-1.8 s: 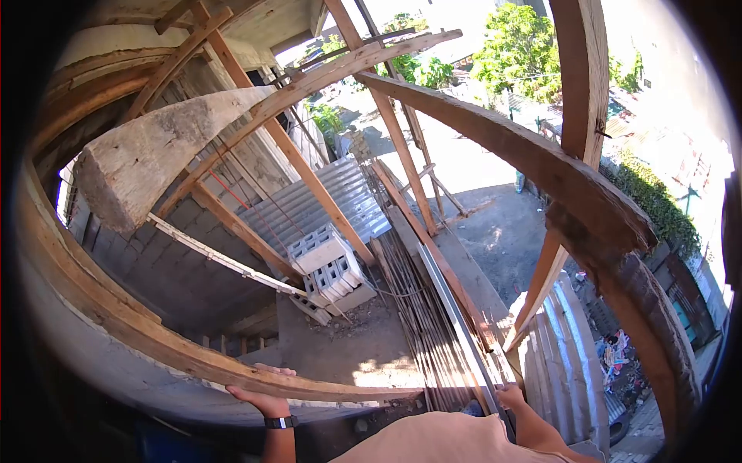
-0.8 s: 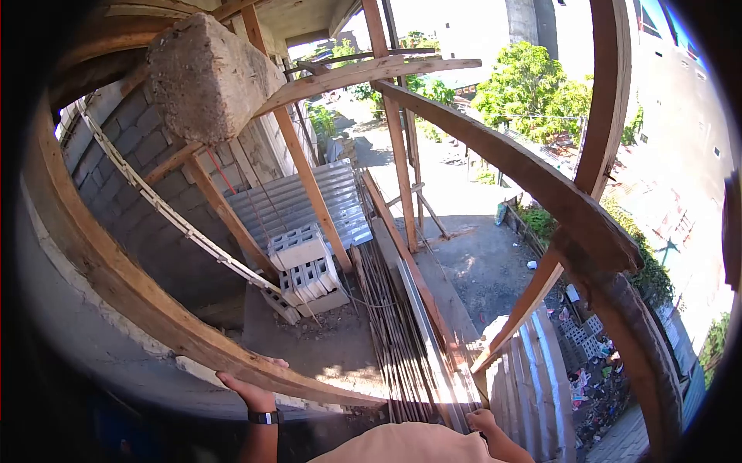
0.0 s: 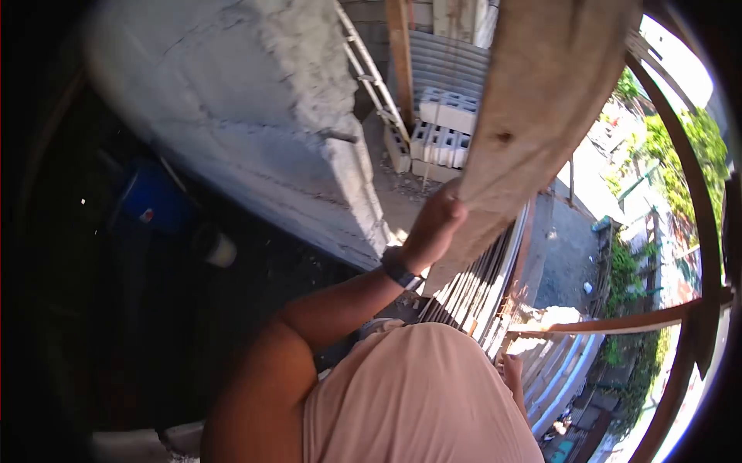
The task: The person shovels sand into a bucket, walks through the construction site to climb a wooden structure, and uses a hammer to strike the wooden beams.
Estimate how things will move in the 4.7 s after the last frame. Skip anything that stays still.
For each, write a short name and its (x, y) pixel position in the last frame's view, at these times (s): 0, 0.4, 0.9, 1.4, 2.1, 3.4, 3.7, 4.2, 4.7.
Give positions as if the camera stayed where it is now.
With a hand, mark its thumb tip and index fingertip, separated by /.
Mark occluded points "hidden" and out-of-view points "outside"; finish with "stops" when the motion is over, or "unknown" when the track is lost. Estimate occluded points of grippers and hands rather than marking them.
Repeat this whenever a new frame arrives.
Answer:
long light-brown wooden post: (516, 139) (439, 169) (531, 59) (531, 59) (531, 59) (457, 222) (462, 242) (486, 204) (470, 225)
left hand: (456, 200)/(464, 182) (361, 272)/(360, 263) (312, 298)/(310, 297) (393, 248)/(394, 242) (584, 260)/(500, 116) (479, 176)/(470, 134) (498, 180)/(499, 161) (503, 139)/(496, 147) (479, 158)/(477, 162)
right hand: (503, 351)/(501, 356) (472, 352)/(470, 355) (694, 283)/(706, 260) unknown

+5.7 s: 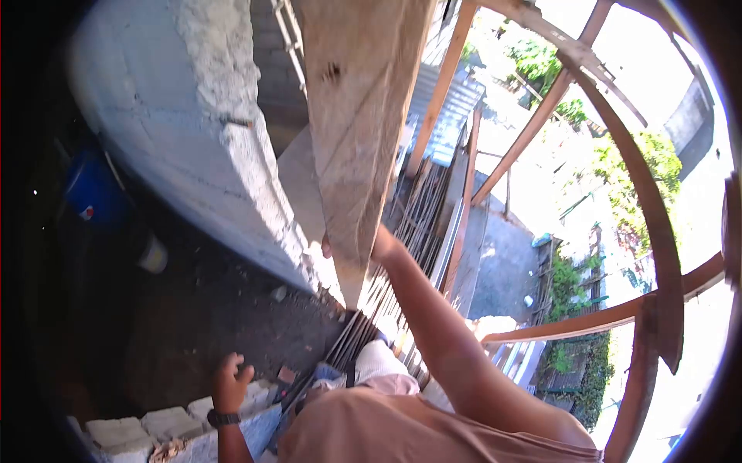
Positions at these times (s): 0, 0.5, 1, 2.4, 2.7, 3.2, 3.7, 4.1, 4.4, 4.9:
long light-brown wooden post: (354, 139) (355, 92) (356, 51) (366, 248) (358, 247) (358, 247) (358, 247) hidden hidden hidden

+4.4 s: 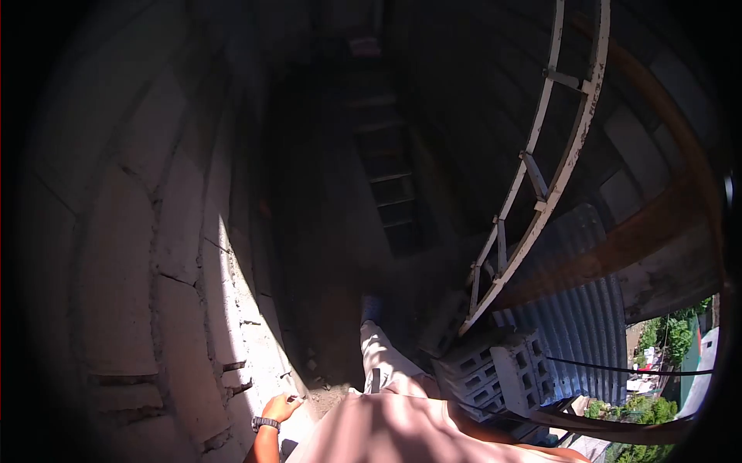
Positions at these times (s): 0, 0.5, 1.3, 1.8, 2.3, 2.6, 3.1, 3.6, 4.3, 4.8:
left hand: (300, 400)/(293, 397) (275, 227)/(273, 229) (267, 97)/(266, 101) (258, 69)/(256, 75) (271, 45)/(269, 48) (286, 29)/(285, 32) (309, 17)/(309, 19) (329, 9)/(328, 11) (349, 5)/(347, 7) outside
right hand: (406, 398)/(402, 405) (376, 111)/(375, 118) (358, 136)/(357, 143) (333, 49)/(335, 52) (330, 35)/(331, 38) (335, 39)/(334, 42) (359, 10)/(358, 12) (366, 4)/(367, 7) (390, 7)/(391, 8) (407, 0)/(408, 2)

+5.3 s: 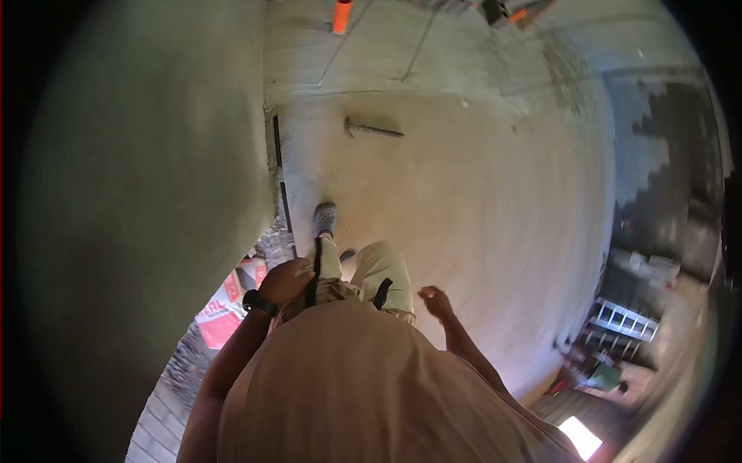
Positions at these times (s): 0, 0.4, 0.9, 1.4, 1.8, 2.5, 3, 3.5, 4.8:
claw hammer: (371, 128) (371, 128) (367, 129) (375, 133) (406, 167) (275, 334) (175, 420) (169, 395) outside
left hand: (313, 272)/(308, 260) (372, 230)/(336, 221) (398, 240)/(357, 246) (402, 249)/(374, 261) (398, 346)/(396, 344) (296, 426)/(290, 424) (227, 439)/(227, 435) (230, 462)/(233, 460) outside
right hand: (420, 287)/(422, 285) (419, 145)/(422, 135) (377, 137)/(379, 126) (384, 133)/(391, 127) (424, 186)/(433, 183) (280, 352)/(278, 341) (191, 438)/(190, 432) (167, 408)/(165, 400) outside

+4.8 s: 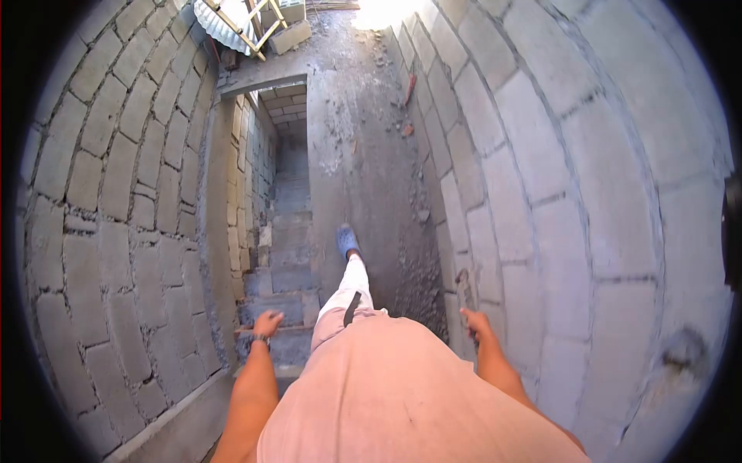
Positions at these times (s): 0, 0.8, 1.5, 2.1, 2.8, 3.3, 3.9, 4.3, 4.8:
claw hammer: (467, 299) (425, 95) outside outside outside outside stops
left hand: (281, 313)/(277, 312) (303, 66)/(298, 72) (299, 3)/(297, 8) outside outside outside outside outside outside
right hand: (461, 308)/(466, 321) (428, 95)/(436, 108) outside outside outside outside outside outside outside

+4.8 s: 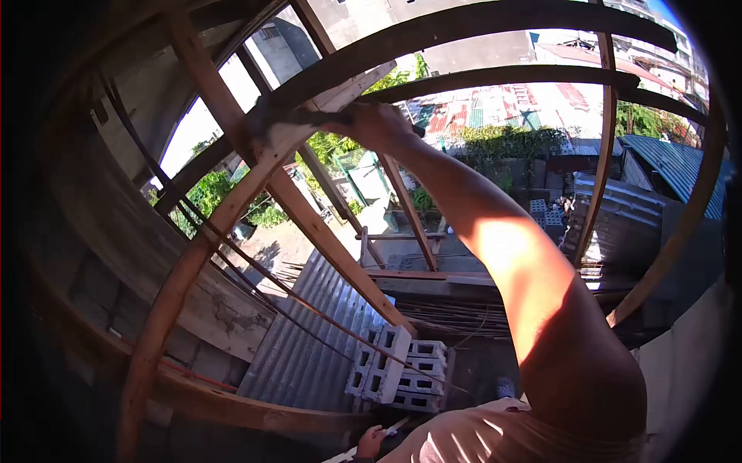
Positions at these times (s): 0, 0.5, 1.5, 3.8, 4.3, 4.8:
claw hammer: (296, 118) (150, 395) (307, 214) hidden (419, 244) (429, 239)
long dark wooden beam: (400, 38) (400, 38) (400, 38) hidden (363, 6) (357, 4)
left hand: (380, 431)/(381, 428) (386, 440)/(382, 437) (412, 396)/(404, 384) unknown
right hand: (323, 143)/(348, 144) (180, 413)/(185, 343) (357, 245)/(378, 245) unknown

